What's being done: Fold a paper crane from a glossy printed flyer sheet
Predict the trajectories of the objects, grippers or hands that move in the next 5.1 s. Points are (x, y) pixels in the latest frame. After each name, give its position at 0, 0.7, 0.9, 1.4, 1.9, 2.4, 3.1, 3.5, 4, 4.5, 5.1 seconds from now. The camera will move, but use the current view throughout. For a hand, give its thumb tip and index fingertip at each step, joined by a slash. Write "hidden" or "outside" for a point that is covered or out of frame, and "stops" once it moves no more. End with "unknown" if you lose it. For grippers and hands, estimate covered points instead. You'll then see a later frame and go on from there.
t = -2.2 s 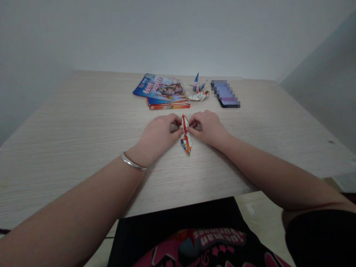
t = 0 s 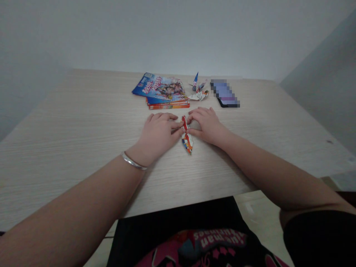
folded printed paper crane: (186, 134) (187, 134) (189, 133) (194, 115) (190, 127) (194, 129) (185, 130) (188, 128) (189, 129) (187, 128) (186, 126)
left hand: (184, 130)/(183, 127) (181, 128)/(186, 124) (181, 128)/(189, 122) (179, 126)/(187, 116) (182, 130)/(187, 123) (180, 131)/(184, 127) (178, 130)/(182, 129) (181, 132)/(183, 130) (182, 134)/(184, 135) stops
right hand: (185, 131)/(187, 125) (186, 130)/(185, 123) (189, 126)/(189, 120) (200, 116)/(191, 110) (192, 130)/(188, 117) (202, 127)/(189, 126) (193, 130)/(189, 132) (194, 130)/(190, 131) (195, 132)/(191, 133) (191, 134)/(188, 135) (187, 127)/(189, 131)

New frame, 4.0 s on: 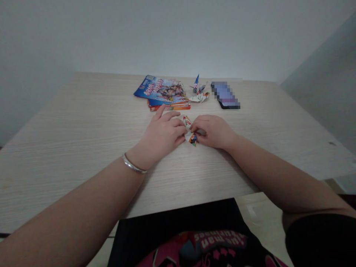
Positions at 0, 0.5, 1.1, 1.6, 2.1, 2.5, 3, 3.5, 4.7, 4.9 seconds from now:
folded printed paper crane: (190, 131) (188, 131) (187, 129) (185, 129) (186, 131) (184, 128) stops
left hand: (183, 136)/(185, 137) (182, 137)/(183, 138) (184, 133)/(182, 137) (182, 131)/(178, 138) (183, 132)/(180, 140) (183, 135)/(182, 135) (181, 137)/(181, 138) (180, 129)/(177, 134) (178, 130)/(177, 132) (177, 130)/(177, 128)
right hand: (196, 134)/(192, 135) (192, 137)/(189, 138) (188, 130)/(190, 133) (186, 131)/(187, 127) (186, 133)/(187, 130) (189, 135)/(187, 135) (187, 135)/(187, 135) (186, 130)/(187, 129) (186, 130)/(185, 127) (185, 130)/(185, 126)

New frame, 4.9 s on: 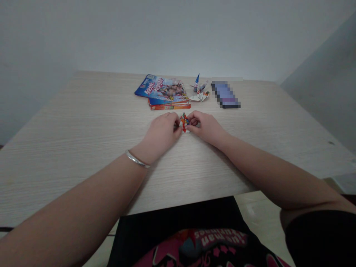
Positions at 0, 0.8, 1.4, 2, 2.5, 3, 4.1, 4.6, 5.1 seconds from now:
folded printed paper crane: (185, 125) (182, 124) (181, 125) (183, 126) (183, 126) (188, 120) (191, 117) (189, 117) (188, 120)
left hand: (178, 128)/(178, 126) (179, 128)/(180, 125) (179, 129)/(178, 129) (180, 128)/(182, 123) (178, 126)/(181, 118) (186, 126)/(184, 128) (186, 124)/(184, 129) (185, 123)/(186, 127) (185, 125)/(184, 125)

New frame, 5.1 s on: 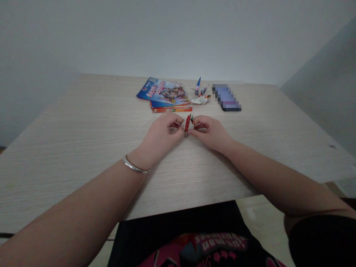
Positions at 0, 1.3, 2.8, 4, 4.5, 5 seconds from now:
folded printed paper crane: (188, 124) (188, 124) (187, 126) (189, 130) (188, 129) (189, 132)
left hand: (185, 128)/(184, 129) (188, 128)/(185, 128) (189, 132)/(184, 133) (190, 135)/(185, 140) (191, 129)/(189, 136) (191, 133)/(186, 139)
right hand: (187, 132)/(188, 130) (186, 133)/(194, 128) (188, 132)/(193, 129) (190, 128)/(192, 126) (192, 125)/(194, 120) (194, 128)/(191, 120)

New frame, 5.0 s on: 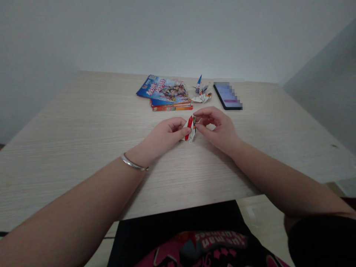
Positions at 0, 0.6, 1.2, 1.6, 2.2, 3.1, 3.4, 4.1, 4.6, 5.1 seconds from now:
folded printed paper crane: (190, 130) (187, 133) (187, 132) (186, 133) stops
right hand: (195, 126)/(193, 117) (195, 127)/(194, 126) (196, 125)/(195, 127) (194, 126)/(194, 129) (193, 127)/(193, 129) (191, 129)/(192, 128) (190, 129)/(192, 128) (188, 128)/(192, 129) (188, 129)/(192, 130) (187, 130)/(192, 130)

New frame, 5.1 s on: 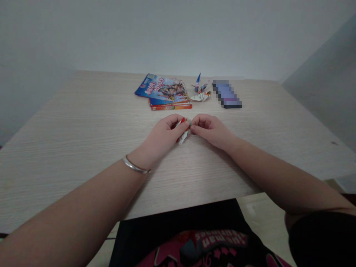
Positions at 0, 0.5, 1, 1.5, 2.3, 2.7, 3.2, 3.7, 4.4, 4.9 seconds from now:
folded printed paper crane: (184, 131) (183, 130) (189, 126) (190, 122) stops
left hand: (190, 125)/(184, 132) (190, 121)/(185, 129) (191, 125)/(184, 130) (192, 121)/(190, 124) (191, 127)/(187, 126) (187, 124)/(185, 126) (184, 124)/(183, 125) (184, 124)/(178, 124) (182, 121)/(178, 122) (186, 120)/(182, 125)
right hand: (188, 130)/(192, 130) (185, 133)/(191, 133) (189, 126)/(193, 129) (190, 127)/(196, 123) (188, 129)/(192, 125) (189, 125)/(196, 125) (190, 120)/(199, 120) (188, 120)/(195, 123) (190, 117)/(201, 121) (187, 119)/(193, 122)

